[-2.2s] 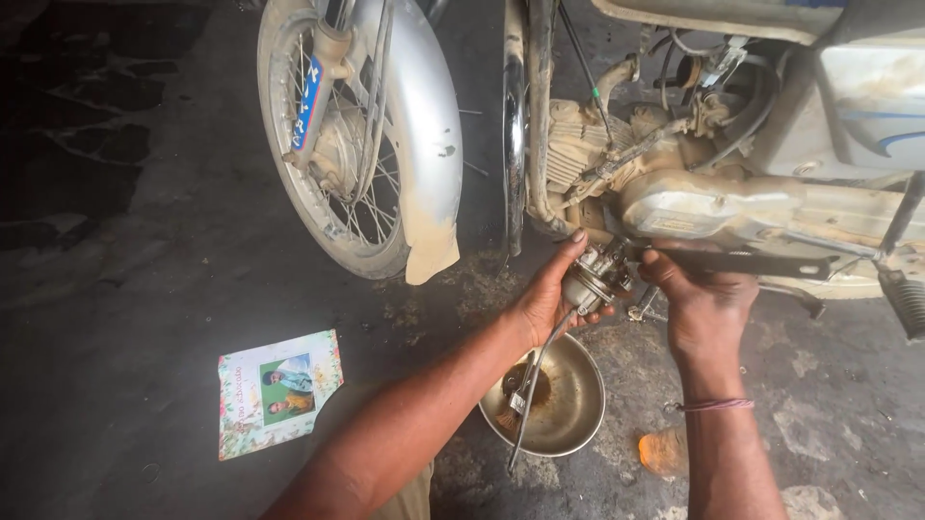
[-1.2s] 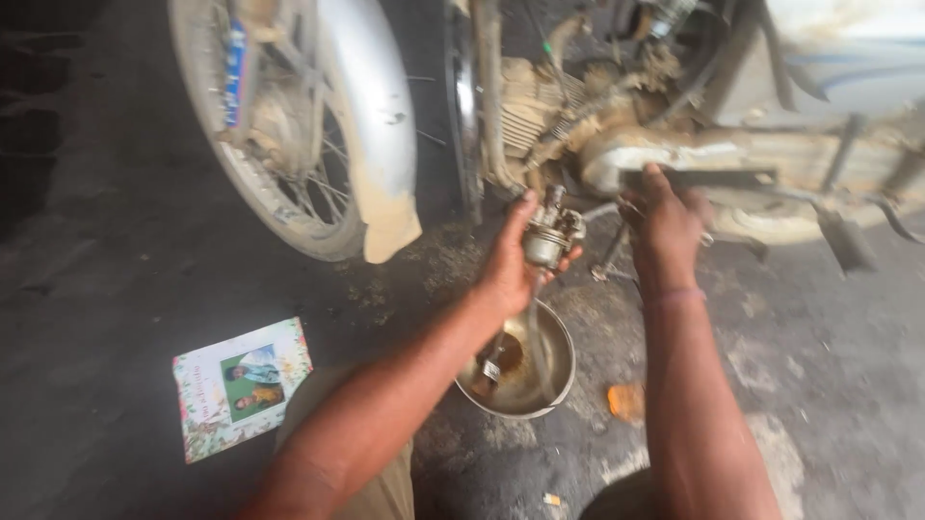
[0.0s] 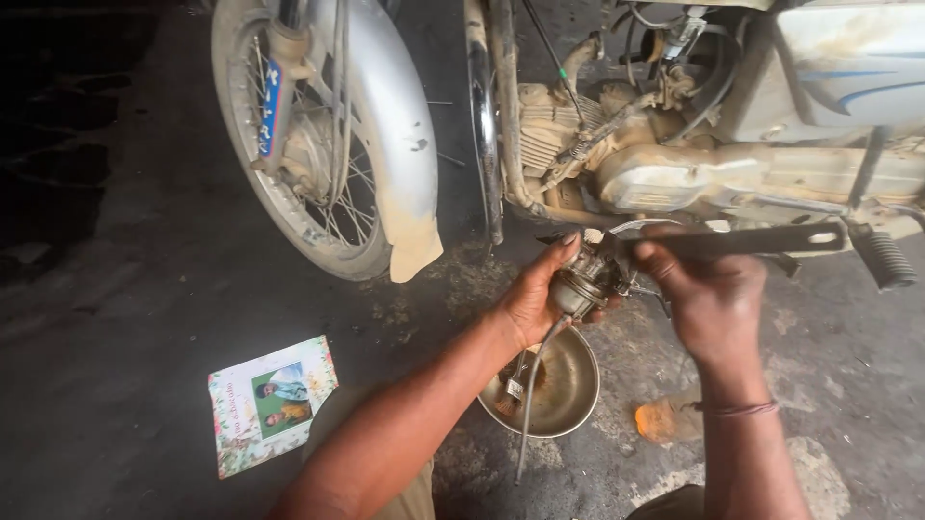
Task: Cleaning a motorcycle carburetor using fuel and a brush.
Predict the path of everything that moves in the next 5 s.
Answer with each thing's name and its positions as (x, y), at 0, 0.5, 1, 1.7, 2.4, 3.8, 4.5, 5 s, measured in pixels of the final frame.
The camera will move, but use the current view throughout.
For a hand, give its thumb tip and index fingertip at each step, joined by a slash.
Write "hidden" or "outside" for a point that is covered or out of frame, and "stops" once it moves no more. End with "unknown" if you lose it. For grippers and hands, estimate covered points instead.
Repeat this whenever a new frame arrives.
flat dark metal blade: (737, 243) (665, 247) (612, 290) (706, 243) (675, 252) (684, 256) (752, 245) (675, 287)
left hand: (569, 239)/(609, 253) (580, 261)/(594, 260) (592, 324)/(604, 214) (595, 284)/(597, 245) (612, 319)/(594, 226) (613, 327)/(594, 252) (611, 313)/(588, 251) (609, 324)/(596, 247)
right hand: (649, 233)/(648, 231) (605, 256)/(603, 250) (637, 254)/(623, 240) (631, 259)/(629, 248) (613, 262)/(613, 253) (606, 271)/(605, 261) (659, 256)/(666, 246) (627, 266)/(625, 256)

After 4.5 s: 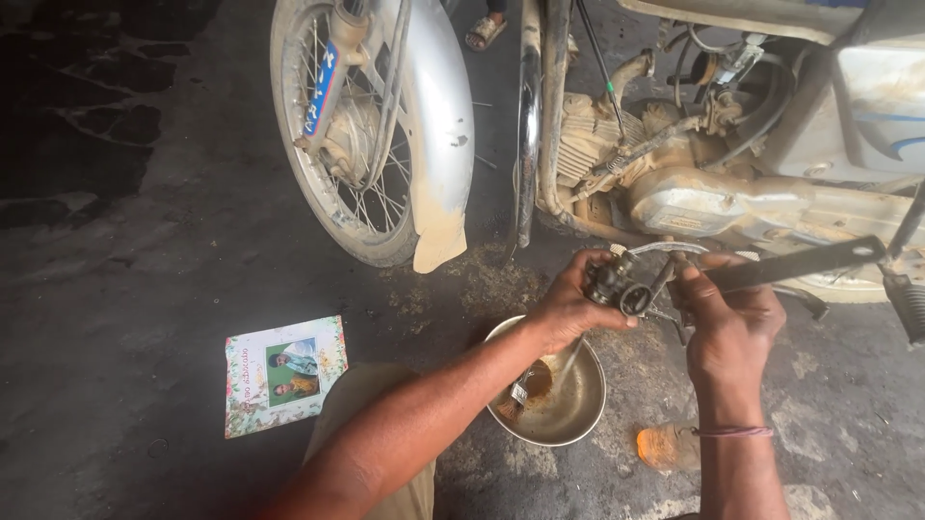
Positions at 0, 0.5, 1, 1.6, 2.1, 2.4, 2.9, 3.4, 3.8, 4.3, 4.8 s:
metal carburetor with hose: (619, 285) (619, 289) (627, 302) (615, 291) (594, 281) (582, 271) (594, 284) (593, 284) (591, 284) (588, 276) (585, 265)
flat dark metal blade: (788, 266) (701, 301) (711, 311) (748, 316) (758, 298) (697, 289) (709, 295) (681, 299) (689, 305) (697, 290) (671, 300)
left hand: (632, 322)/(612, 258) (628, 333)/(622, 254) (628, 335)/(624, 262) (629, 340)/(611, 262) (610, 288)/(610, 271) (567, 230)/(602, 250) (593, 241)/(609, 255) (588, 235)/(619, 259) (587, 230)/(617, 257) (581, 230)/(612, 256) (564, 227)/(589, 231)
right hand: (689, 268)/(697, 259) (654, 276)/(653, 265) (655, 285)/(652, 272) (681, 288)/(678, 274) (721, 265)/(694, 275) (689, 266)/(646, 287) (652, 275)/(645, 258) (643, 274)/(641, 255) (640, 276)/(636, 258) (644, 267)/(640, 252) (626, 264)/(626, 252)

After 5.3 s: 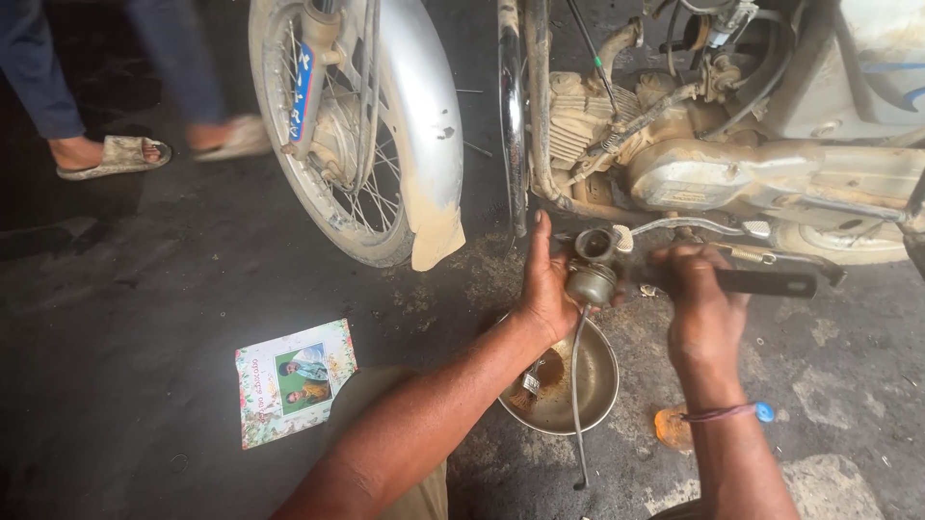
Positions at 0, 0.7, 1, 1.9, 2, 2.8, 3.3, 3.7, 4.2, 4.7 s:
metal carburetor with hose: (594, 269) (585, 268) (586, 265) (576, 260) (577, 260) (586, 268) (592, 272) (594, 262) (595, 267) (599, 274)
flat dark metal blade: (730, 282) (685, 288) (662, 307) (632, 313) (675, 297) (687, 295) (711, 278) (635, 284) (680, 289) (681, 283)
left hand: (541, 216)/(602, 235) (568, 221)/(604, 245) (560, 217)/(592, 239) (567, 212)/(591, 234) (568, 215)/(591, 234) (573, 236)/(600, 239) (588, 248)/(597, 248) (608, 257)/(601, 231) (609, 256)/(601, 232) (598, 262)/(606, 247)
right hand: (685, 248)/(667, 252) (626, 273)/(628, 254) (621, 277)/(616, 255) (618, 272)/(614, 251) (630, 260)/(630, 241) (637, 263)/(635, 246) (649, 261)/(640, 254) (637, 264)/(634, 248) stops

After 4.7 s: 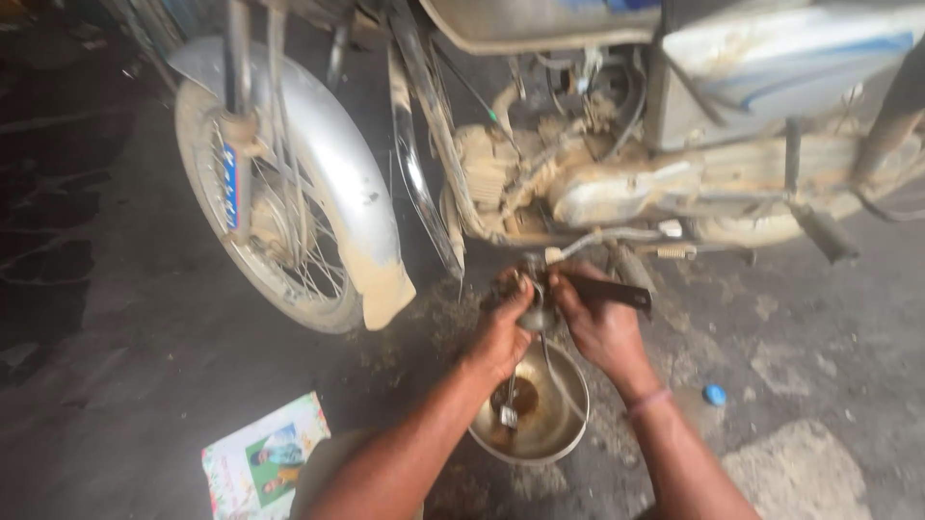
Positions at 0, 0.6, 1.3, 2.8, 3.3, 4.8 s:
metal carburetor with hose: (529, 296) (521, 303) (520, 310) (525, 318) (514, 311) (525, 301)
flat dark metal blade: (600, 290) (583, 285) (588, 286) (594, 292) (607, 288) (579, 295)
left hand: (524, 285)/(533, 269) (498, 274)/(533, 274) (506, 276)/(534, 276) (520, 284)/(544, 297) (485, 268)/(541, 292) (502, 266)/(534, 283)
right hand: (559, 275)/(559, 267) (542, 275)/(542, 264) (547, 277)/(546, 269) (560, 291)/(555, 285) (559, 291)/(554, 281) (543, 287)/(537, 277)

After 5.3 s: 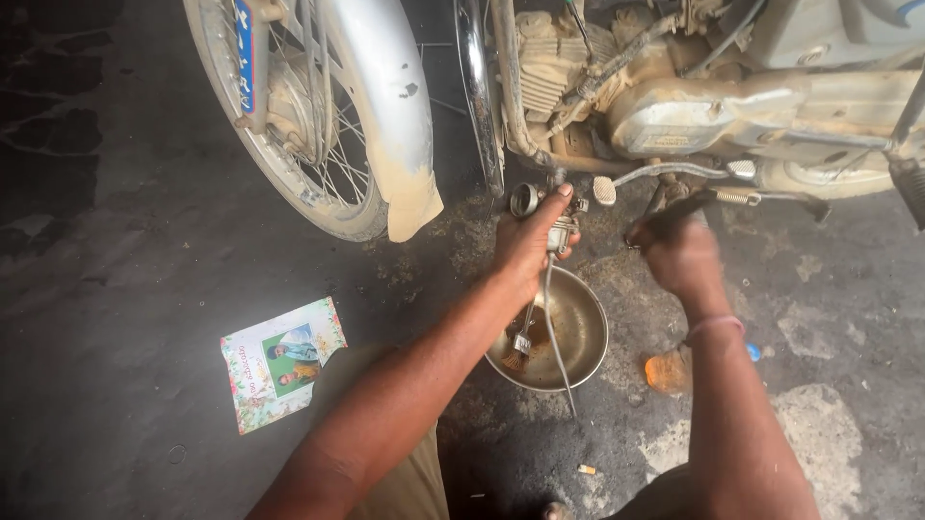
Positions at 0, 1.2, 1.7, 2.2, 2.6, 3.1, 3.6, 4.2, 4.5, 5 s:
metal carburetor with hose: (549, 220) (538, 255) (546, 241) (547, 237) (536, 234) (533, 238) (545, 232) (550, 240) stops
flat dark metal blade: (669, 217) hidden (525, 330) stops
small paintbrush: (522, 342) (549, 324) (643, 244) (647, 235) (620, 228) (589, 225) (621, 219) (545, 325) (537, 326) (616, 232)
left hand: (567, 191)/(568, 205) (548, 229)/(553, 250) (552, 211)/(560, 229) (551, 211)/(559, 222) (551, 209)/(553, 227) (546, 205)/(555, 225) (545, 201)/(552, 219) (560, 215)/(566, 230) (558, 220)/(566, 235) (561, 216)/(564, 226)
right hand: (632, 233)/(628, 233) (540, 321)/(546, 313) (625, 218)/(615, 225) (624, 211)/(611, 226) (611, 205)/(595, 221) (595, 196)/(593, 219) (597, 195)/(593, 214) (549, 294)/(552, 312) (539, 308)/(540, 315) (613, 201)/(609, 222)

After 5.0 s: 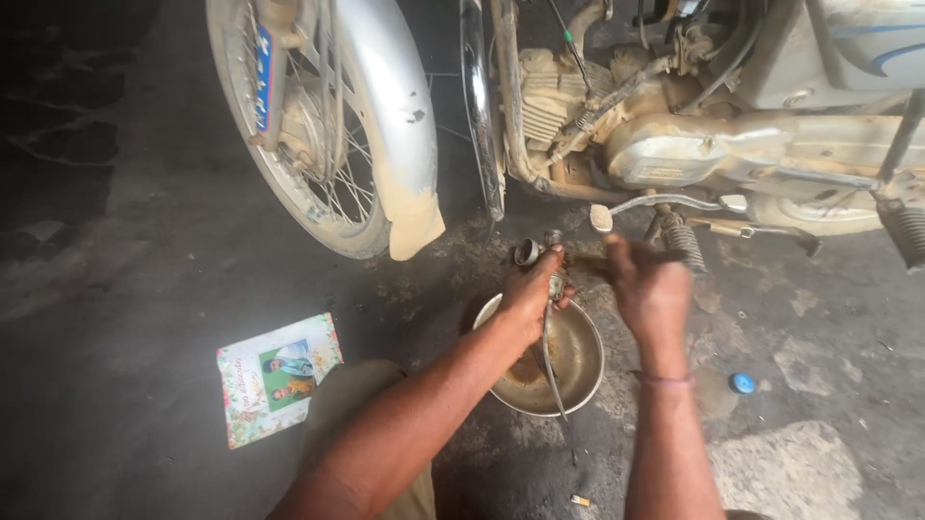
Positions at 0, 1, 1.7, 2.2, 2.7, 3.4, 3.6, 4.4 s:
metal carburetor with hose: (545, 269) (557, 261) (553, 275) (531, 280) (536, 272) (623, 315) (588, 326) (538, 347)
small paintbrush: (614, 264) (633, 271) (538, 362) (538, 362) (538, 362) hidden hidden hidden
long green-handled screwdriver: hidden hidden (731, 490) (673, 474) outside (782, 234) (725, 262) (750, 349)
left hand: (562, 246)/(564, 256) (568, 245)/(566, 253) (575, 262)/(570, 263) (545, 273)/(542, 273) (550, 260)/(547, 261) (613, 302)/(658, 278) (592, 316)/(631, 312) (520, 373)/(578, 359)
right hand: (611, 233)/(607, 254) (619, 240)/(611, 261) (853, 304)/(851, 290) (733, 488)/(721, 460) outside (695, 283)/(669, 275) (742, 241)/(704, 233) (842, 373)/(787, 334)

